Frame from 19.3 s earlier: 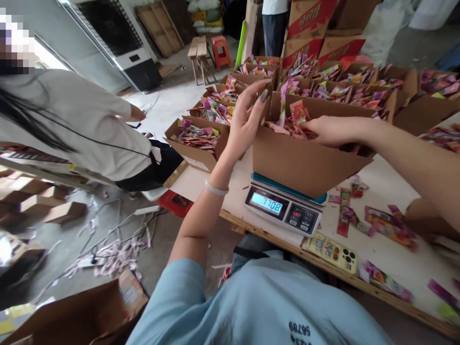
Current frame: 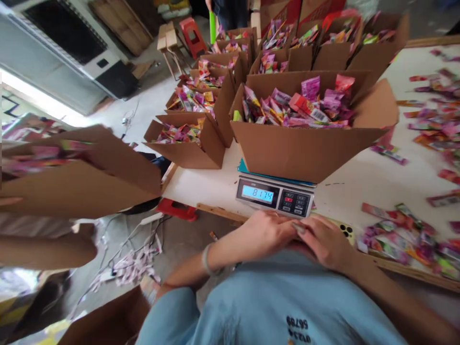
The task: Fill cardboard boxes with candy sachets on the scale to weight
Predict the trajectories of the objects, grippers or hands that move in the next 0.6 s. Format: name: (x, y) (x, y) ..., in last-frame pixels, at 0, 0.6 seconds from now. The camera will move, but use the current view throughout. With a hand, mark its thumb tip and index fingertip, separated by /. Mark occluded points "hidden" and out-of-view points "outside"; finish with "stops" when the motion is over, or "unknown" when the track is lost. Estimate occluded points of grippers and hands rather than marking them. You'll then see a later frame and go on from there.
left hand: (293, 234)/(294, 236) (244, 105)/(221, 58)
right hand: (305, 238)/(302, 231) (272, 131)/(278, 103)

